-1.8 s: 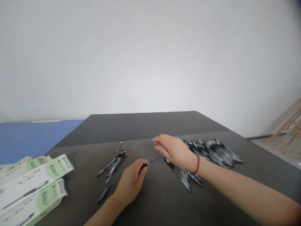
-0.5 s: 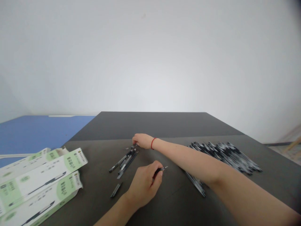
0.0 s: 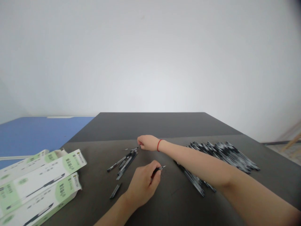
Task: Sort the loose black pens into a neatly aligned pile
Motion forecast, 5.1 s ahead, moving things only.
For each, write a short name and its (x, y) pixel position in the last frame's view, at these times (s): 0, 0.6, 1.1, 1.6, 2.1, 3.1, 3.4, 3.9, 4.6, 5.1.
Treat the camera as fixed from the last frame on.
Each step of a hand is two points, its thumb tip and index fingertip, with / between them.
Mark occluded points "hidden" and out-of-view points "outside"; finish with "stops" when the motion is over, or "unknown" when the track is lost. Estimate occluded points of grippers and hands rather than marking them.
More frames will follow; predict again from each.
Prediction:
black gel pen: (156, 170) (156, 168) (157, 170) (159, 171) (160, 173) (160, 174) (162, 175) (159, 175) (157, 167) (160, 169)
black pen cap: hidden hidden hidden hidden hidden hidden hidden hidden (165, 149) (171, 165)
small silver pen tip: (140, 146) (167, 164) (162, 168) (164, 170) (164, 172) (164, 173) (164, 174) (164, 174) (163, 164) (165, 168)
left hand: (158, 171)/(160, 175) (156, 170)/(158, 172) (156, 172)/(158, 175) (158, 175)/(160, 169) (159, 176)/(161, 170) (159, 176)/(161, 170) (159, 178)/(162, 172) (159, 178)/(158, 180) (158, 169)/(159, 168) (159, 172)/(161, 171)
right hand: (142, 146)/(140, 146) (169, 164)/(169, 166) (164, 168)/(165, 171) (164, 172)/(165, 175) (163, 174)/(165, 177) (164, 174)/(166, 178) (164, 176)/(168, 178) (137, 148)/(135, 148) (164, 148)/(164, 150) (170, 167)/(170, 166)

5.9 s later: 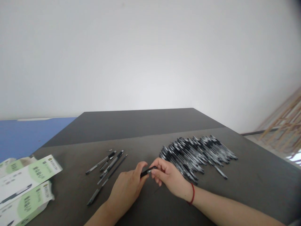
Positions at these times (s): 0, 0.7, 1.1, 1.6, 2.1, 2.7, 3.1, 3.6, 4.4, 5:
black gel pen: (144, 173) (147, 172) (171, 173) (173, 179) stops
black gel pen: (112, 164) (112, 164) (112, 164) (108, 163) (97, 145) (112, 156) (143, 177) (141, 171) (143, 168) (143, 169)
thin ink refill: (110, 170) (110, 170) (111, 171) (112, 172) (112, 173) (132, 153) (159, 171) (158, 160) (167, 152) (165, 154)
left hand: (145, 177)/(146, 168) (143, 171)/(145, 172) (114, 156)/(114, 161) (111, 163)/(110, 163) (106, 149)/(104, 152) (120, 153)/(123, 155) (150, 175)/(147, 178) (147, 174)/(145, 184) (146, 170)/(146, 178) (147, 171)/(146, 180)
right hand: (151, 171)/(151, 172) (151, 166)/(150, 164) (158, 156)/(156, 154) (160, 161)/(158, 157) (123, 158)/(123, 159) (143, 149)/(141, 149) (166, 163)/(162, 162) (163, 159)/(159, 155) (181, 141)/(177, 145) (180, 143)/(174, 146)

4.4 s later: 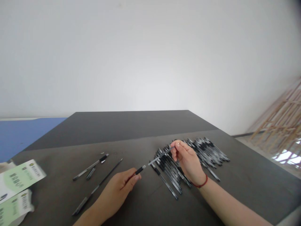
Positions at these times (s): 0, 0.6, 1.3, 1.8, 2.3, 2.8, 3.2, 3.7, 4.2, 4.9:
black gel pen: (135, 174) (135, 175) (132, 176) (112, 187) (109, 181) (130, 179) (133, 178) (135, 182) (136, 183) (140, 182)
small silver pen tip: (103, 161) (103, 161) (103, 161) (111, 157) (119, 153) (150, 164) (146, 172) (148, 176) (149, 178) (150, 180)
left hand: (139, 175)/(140, 183) (140, 176)/(139, 185) (138, 174)/(138, 181) (135, 178)/(132, 187) (133, 173)/(130, 182) (136, 175)/(133, 183) (137, 179)/(134, 185) (139, 182)/(136, 187) (139, 184)/(135, 188) (139, 186)/(136, 187)
right hand: (176, 144)/(171, 148) (174, 146)/(169, 149) (164, 151)/(160, 152) (112, 161)/(109, 160) (120, 154)/(120, 155) (152, 164)/(152, 166) (148, 171)/(149, 175) (148, 177)/(153, 183) (150, 179)/(155, 186) (150, 182)/(155, 185)

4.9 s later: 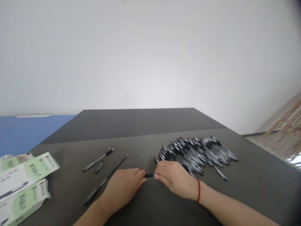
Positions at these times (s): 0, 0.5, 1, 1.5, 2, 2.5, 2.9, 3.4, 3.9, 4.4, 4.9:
black gel pen: (145, 176) (141, 179) (139, 184) (138, 171) (142, 172) (145, 174) (145, 171) (174, 192) (167, 187) (160, 182) (160, 182)
black gel pen: (98, 160) (98, 160) (98, 160) (98, 160) (98, 160) (98, 160) (98, 160) (98, 160) (100, 158) (115, 150) (123, 159)
thin ink refill: (114, 169) (114, 169) (114, 169) (114, 169) (114, 169) (114, 169) (114, 169) (114, 169) (113, 171) (142, 151) (147, 153)
black pen cap: (99, 166) (99, 166) (99, 165) (169, 153) (162, 162) (157, 170) (157, 167) hidden hidden hidden hidden
small silver pen tip: (155, 175) (156, 177) (156, 180) (153, 163) (154, 166) hidden hidden hidden hidden hidden hidden
left hand: (144, 180)/(141, 182) (146, 181)/(142, 183) (147, 184)/(144, 181) (143, 170)/(141, 177) (144, 174)/(141, 179) (144, 177)/(144, 180) (145, 177)/(145, 173) (105, 167)/(101, 172) (98, 162)/(98, 161) (110, 156)/(112, 155) (121, 162)/(122, 167)
right hand: (155, 177)/(160, 181) (136, 155)/(137, 155) (101, 164)/(102, 164) (167, 153)/(167, 155) (163, 165)/(161, 163) (158, 171)/(156, 171) (159, 166)/(158, 167) (156, 164)/(155, 165) (126, 163)/(126, 164) (146, 152)/(146, 152) (154, 151)/(154, 152)

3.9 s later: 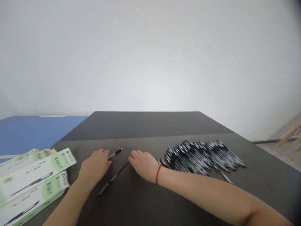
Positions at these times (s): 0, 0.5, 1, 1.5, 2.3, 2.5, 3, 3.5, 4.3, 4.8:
black gel pen: (174, 183) (169, 177) stops
black gel pen: (111, 156) (124, 149) (132, 158) (131, 159) (124, 149) (119, 146) (115, 144) (143, 164) (149, 171) (150, 172)
thin ink refill: (122, 169) (149, 152) (154, 154) (153, 154) hidden hidden hidden hidden hidden hidden
black pen cap: (103, 189) (103, 189) (103, 189) (103, 189) (103, 189) (103, 189) (113, 190) (168, 159) (163, 168) (159, 172)
left hand: (109, 160)/(109, 158) (120, 155)/(122, 154) (129, 161)/(130, 165) (130, 162)/(130, 166) (128, 151)/(128, 157) (123, 147)/(125, 153) (117, 144)/(122, 150) (146, 166)/(144, 174) (148, 174)/(147, 178) (149, 176)/(151, 176)
right hand: (134, 162)/(134, 163) (153, 153)/(153, 153) (161, 152)/(161, 153) (161, 152)/(161, 153) (146, 157)/(142, 156) (126, 187)/(123, 182) (117, 191)/(119, 187) (167, 164)/(169, 164) (161, 173)/(160, 171) (159, 176)/(156, 174)

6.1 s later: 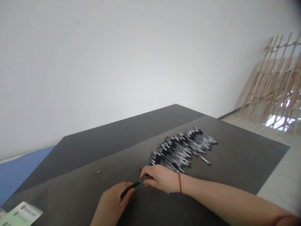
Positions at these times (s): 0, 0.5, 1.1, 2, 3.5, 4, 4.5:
black gel pen: (133, 186) (132, 188) (136, 174) (163, 129) (168, 127) stops
black pen cap: (142, 179) (143, 181) (146, 167) (168, 128) (175, 127) stops
green and white pen box: (16, 218) (16, 218) (16, 218) (16, 218) hidden (119, 198) (143, 198)
left hand: (132, 189)/(135, 188) (133, 190)/(137, 189) (128, 186)/(128, 173) (123, 182)/(125, 172) unknown
right hand: (145, 183)/(141, 181) (145, 184)/(149, 191) (146, 173)/(145, 173) (169, 126)/(169, 123) (156, 187)/(150, 178) (155, 183)/(149, 173) (159, 179)/(147, 166)

